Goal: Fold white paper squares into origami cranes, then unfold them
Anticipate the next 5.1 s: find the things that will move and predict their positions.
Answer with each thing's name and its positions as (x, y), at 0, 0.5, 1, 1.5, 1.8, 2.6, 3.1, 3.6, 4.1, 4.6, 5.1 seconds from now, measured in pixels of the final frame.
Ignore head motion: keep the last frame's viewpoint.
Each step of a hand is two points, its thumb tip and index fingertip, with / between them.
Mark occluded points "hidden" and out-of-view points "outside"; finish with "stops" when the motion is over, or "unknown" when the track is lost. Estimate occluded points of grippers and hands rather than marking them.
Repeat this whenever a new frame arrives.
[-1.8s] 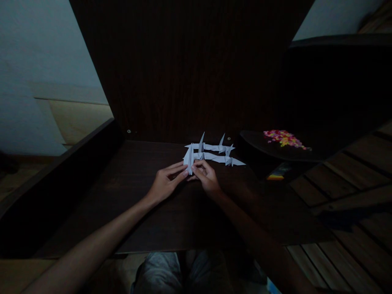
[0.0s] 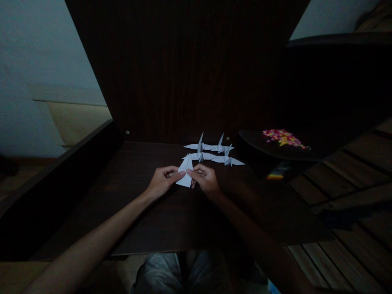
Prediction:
white origami paper crane: (186, 172) (189, 188) (185, 172) (185, 165) (186, 162) (185, 168) stops
left hand: (186, 174)/(185, 175) (192, 192)/(190, 192) (187, 176)/(186, 170) (185, 174)/(182, 158) (184, 172)/(180, 156) (181, 170)/(182, 171) (184, 173)/(173, 172) (185, 173)/(182, 170) (184, 174)/(187, 169) (183, 170)/(178, 156) (183, 170)/(178, 159)
right hand: (187, 172)/(191, 175) (189, 170)/(197, 184) (187, 172)/(190, 176) (189, 170)/(193, 159) (190, 171)/(190, 158) (192, 170)/(189, 169) (189, 172)/(196, 163) (187, 175)/(189, 170) (187, 174)/(184, 171) (189, 170)/(189, 166) (190, 171)/(190, 158)

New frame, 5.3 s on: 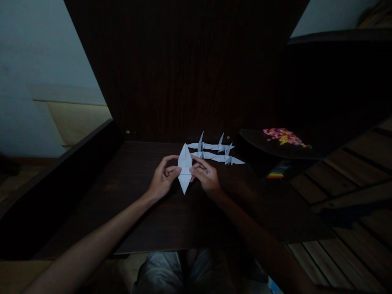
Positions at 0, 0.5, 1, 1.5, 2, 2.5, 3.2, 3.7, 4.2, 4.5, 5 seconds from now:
white origami paper crane: (185, 169) (185, 169) (185, 172) (185, 170) (185, 170) (186, 171) (184, 169) (188, 167) (185, 171) (186, 174) (187, 183)
left hand: (183, 169)/(178, 158) (183, 170)/(177, 163) (181, 169)/(181, 170) (184, 171)/(176, 161) (184, 172)/(175, 162) (185, 173)/(175, 164) (183, 171)/(175, 162) (185, 171)/(179, 164) (186, 173)/(185, 171) (187, 177)/(188, 174) (189, 188)/(192, 181)
right hand: (190, 169)/(190, 156) (191, 170)/(189, 162) (195, 170)/(189, 171) (189, 171)/(196, 163) (189, 171)/(191, 165) (189, 171)/(191, 170) (189, 170)/(194, 167) (191, 168)/(189, 172) (190, 170)/(189, 178) (197, 166)/(194, 170) (198, 172)/(195, 167)

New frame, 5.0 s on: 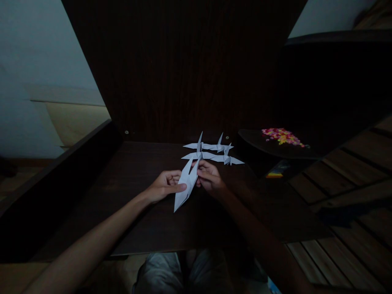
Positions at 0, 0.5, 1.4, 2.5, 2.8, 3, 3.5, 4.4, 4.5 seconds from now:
white origami paper crane: (186, 184) (184, 179) (183, 175) (183, 175) (182, 175) (182, 175) (182, 177) (184, 170) (184, 170)
left hand: (187, 189)/(190, 181) (189, 182)/(186, 178) (188, 178)/(183, 176) (188, 178)/(183, 176) (187, 177)/(183, 174) (187, 178)/(183, 175) (188, 180)/(185, 176) (184, 172)/(183, 166) (185, 173)/(184, 166)

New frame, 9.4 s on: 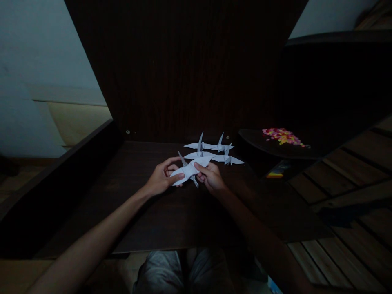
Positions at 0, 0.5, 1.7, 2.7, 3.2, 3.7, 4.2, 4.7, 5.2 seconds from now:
white origami paper crane: (189, 171) (188, 175) (188, 175) (188, 176) (188, 176) (187, 172) (185, 171) (188, 177) (198, 175)
left hand: (185, 176)/(183, 160) (186, 181)/(187, 164) (187, 183)/(188, 164) (186, 183)/(189, 165) (186, 184)/(189, 166) (186, 179)/(186, 164) (186, 176)/(186, 163) (187, 183)/(191, 170) (183, 169)/(187, 166)
right hand: (195, 163)/(195, 166) (193, 166)/(193, 168) (194, 168)/(193, 169) (192, 170)/(192, 171) (192, 170)/(193, 170) (200, 159)/(197, 169) (193, 179)/(196, 181) (196, 182)/(197, 188) (206, 183)/(205, 190)

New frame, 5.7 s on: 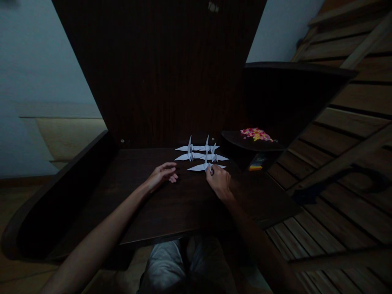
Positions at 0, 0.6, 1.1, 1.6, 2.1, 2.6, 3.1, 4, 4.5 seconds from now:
left hand: (176, 169)/(177, 165) (176, 170)/(176, 166) (174, 169)/(173, 164) (160, 169)/(159, 164) (166, 190)/(165, 177) (167, 192)/(167, 179) unknown
right hand: (210, 168)/(210, 172) (206, 167)/(208, 170) (205, 167)/(211, 168) (212, 164)/(212, 167) (183, 192)/(181, 180) unknown

